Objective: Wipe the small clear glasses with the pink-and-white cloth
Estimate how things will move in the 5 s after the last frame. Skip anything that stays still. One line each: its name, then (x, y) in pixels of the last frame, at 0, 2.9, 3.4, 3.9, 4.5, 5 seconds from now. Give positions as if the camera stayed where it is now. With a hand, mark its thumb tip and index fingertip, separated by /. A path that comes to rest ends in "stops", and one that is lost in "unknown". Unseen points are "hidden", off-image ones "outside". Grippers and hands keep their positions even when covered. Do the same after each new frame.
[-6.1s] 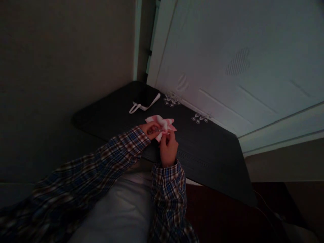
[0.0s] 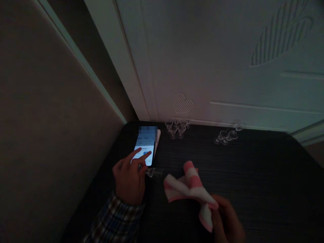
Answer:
pink-and-white cloth: hidden hidden hidden (191, 187) (185, 178) (205, 176)
small clear stemmed glass: (151, 173) hidden hidden (188, 202) (191, 192) (212, 188)

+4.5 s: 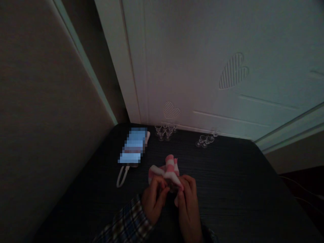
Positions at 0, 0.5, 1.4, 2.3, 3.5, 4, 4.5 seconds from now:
pink-and-white cloth: (169, 173) (186, 172) (187, 171) (191, 172) (198, 191) (195, 183) (194, 182)
small clear stemmed glass: (172, 186) (190, 181) (191, 176) hidden hidden hidden hidden
left hand: (166, 186)/(165, 190) (187, 181)/(184, 185) (187, 181)/(182, 188) (192, 172)/(188, 179) unknown
right hand: (181, 190)/(175, 178) (198, 179)/(189, 180) (201, 170)/(192, 168) (199, 182)/(199, 170) (208, 197)/(210, 188) (206, 191)/(203, 182) (205, 195)/(201, 182)

